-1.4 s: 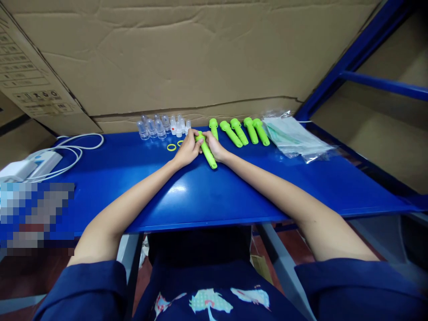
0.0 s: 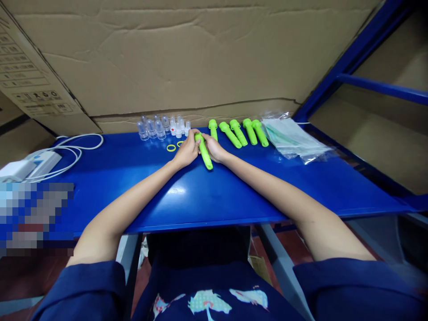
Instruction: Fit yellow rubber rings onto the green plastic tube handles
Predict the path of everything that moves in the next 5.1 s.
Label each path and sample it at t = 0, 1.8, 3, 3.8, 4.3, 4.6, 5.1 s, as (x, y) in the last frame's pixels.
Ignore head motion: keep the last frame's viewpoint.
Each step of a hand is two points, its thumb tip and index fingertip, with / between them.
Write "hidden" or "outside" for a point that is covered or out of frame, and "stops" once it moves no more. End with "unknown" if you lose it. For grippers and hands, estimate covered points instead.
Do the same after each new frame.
green plastic tube handle: (205, 152) (205, 149) (203, 147) (204, 132) (204, 133) (207, 130) (203, 130)
left hand: (201, 140)/(200, 134) (200, 139)/(195, 136) (198, 137)/(195, 133) (196, 144)/(200, 141) (198, 149)/(202, 148) stops
right hand: (200, 134)/(197, 137) (201, 130)/(192, 133) (198, 132)/(191, 133) (200, 134)/(210, 112) (206, 138)/(204, 134) (204, 134)/(203, 133) (200, 139)/(205, 129)

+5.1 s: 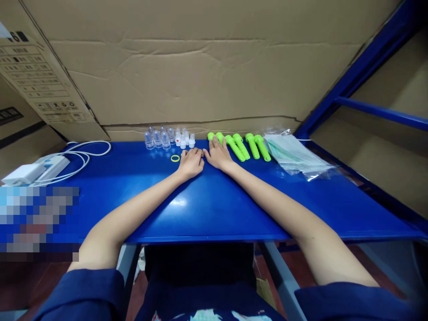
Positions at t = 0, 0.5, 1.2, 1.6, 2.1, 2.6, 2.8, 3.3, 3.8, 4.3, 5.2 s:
green plastic tube handle: (235, 148) (235, 148) (230, 145) (232, 136) (211, 144) (207, 155) (204, 157) (206, 156) (208, 152) (203, 151) (207, 149)
yellow rubber ring: hidden (201, 148) (205, 162) (202, 157) (188, 147) (193, 148) (194, 149) (193, 150) (193, 147) (192, 149) (198, 147)
left hand: (201, 159)/(203, 158) (202, 158)/(205, 153) (203, 158)/(211, 158) (199, 157)/(204, 150) (189, 148)/(193, 143) (198, 149)/(196, 145) (200, 150)/(196, 145) (196, 153)/(197, 149) (196, 146)/(197, 151) (195, 149)/(197, 146) (201, 150)/(199, 149)
right hand: (204, 150)/(209, 141) (226, 139)/(227, 134) (227, 143)/(234, 145) (228, 135)/(232, 134) (210, 148)/(209, 139) (200, 156)/(201, 154) (200, 159)/(199, 155) (199, 158)/(200, 156) (201, 154)/(203, 148) (195, 151)/(200, 143) (201, 149)/(201, 141)

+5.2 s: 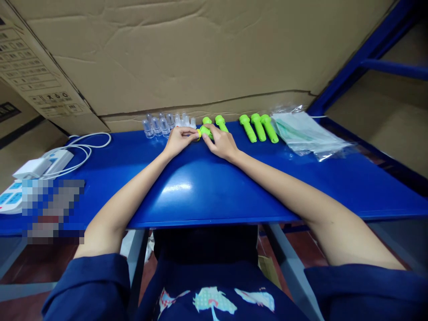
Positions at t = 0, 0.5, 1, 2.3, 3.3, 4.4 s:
green plastic tube handle: (209, 134) (209, 134) (208, 136) (205, 155) (192, 152) (193, 155)
left hand: (202, 135)/(200, 134) (203, 134)/(199, 136) (202, 137)/(200, 138) (202, 134)/(203, 137) (206, 148)/(202, 135) (211, 149)/(200, 136)
right hand: (202, 135)/(202, 126) (203, 135)/(203, 127) (207, 132)/(198, 123) (200, 135)/(203, 138) (200, 136)/(204, 137) (201, 141)/(208, 138)

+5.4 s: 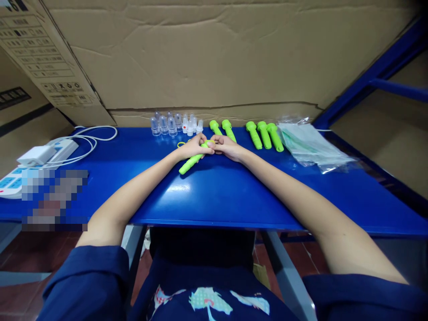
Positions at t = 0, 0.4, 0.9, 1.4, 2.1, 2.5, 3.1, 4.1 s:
green plastic tube handle: (195, 159) (193, 160) (193, 158) (197, 160) (198, 154) (200, 156) (212, 154) (215, 154)
yellow rubber ring: (211, 143) (211, 142) (212, 140) (214, 139) (207, 137) (204, 135) (200, 133) (207, 134)
left hand: (218, 153)/(206, 142) (214, 154)/(208, 146) (216, 151)/(204, 141) (215, 148)/(210, 141) (210, 138)/(201, 135) (203, 129)/(199, 134) (205, 129)/(200, 134) (209, 132)/(204, 135)
right hand: (206, 145)/(212, 145) (203, 146)/(214, 145) (202, 143)/(214, 143) (202, 141)/(215, 142) (207, 132)/(207, 138) (195, 156)/(202, 141) (200, 152)/(203, 136) (205, 136)/(207, 134)

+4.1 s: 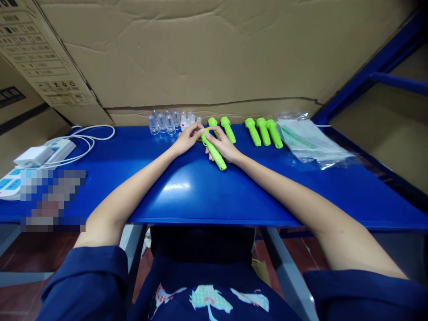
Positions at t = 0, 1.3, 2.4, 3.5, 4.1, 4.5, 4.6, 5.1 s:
yellow rubber ring: (205, 131) (201, 132) (208, 132) (210, 128) (214, 128) stops
left hand: (208, 129)/(203, 133) (209, 134)/(201, 133) (207, 133)/(205, 133) (209, 130)/(203, 130) (216, 135)/(210, 130) (217, 141)/(212, 132) (217, 142)/(211, 132) (217, 142)/(207, 134)
right hand: (203, 133)/(205, 131) (205, 131)/(206, 133) (208, 129)/(211, 129) (210, 127)/(211, 125) (216, 125)/(218, 124) (215, 127)/(218, 125) (214, 128)/(218, 127) (212, 128)/(217, 130)

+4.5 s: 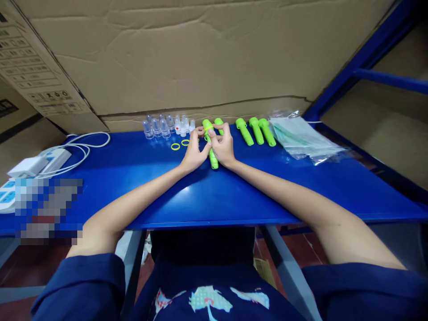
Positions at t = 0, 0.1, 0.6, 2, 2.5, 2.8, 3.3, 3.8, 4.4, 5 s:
right hand: (208, 130)/(212, 127) (207, 130)/(212, 129) (206, 131)/(211, 132) (209, 130)/(213, 130) (208, 130)/(211, 127) (210, 130)/(212, 128) (216, 127)/(212, 128) (215, 126)/(210, 130) (216, 126)/(212, 132) (212, 128)/(212, 130)

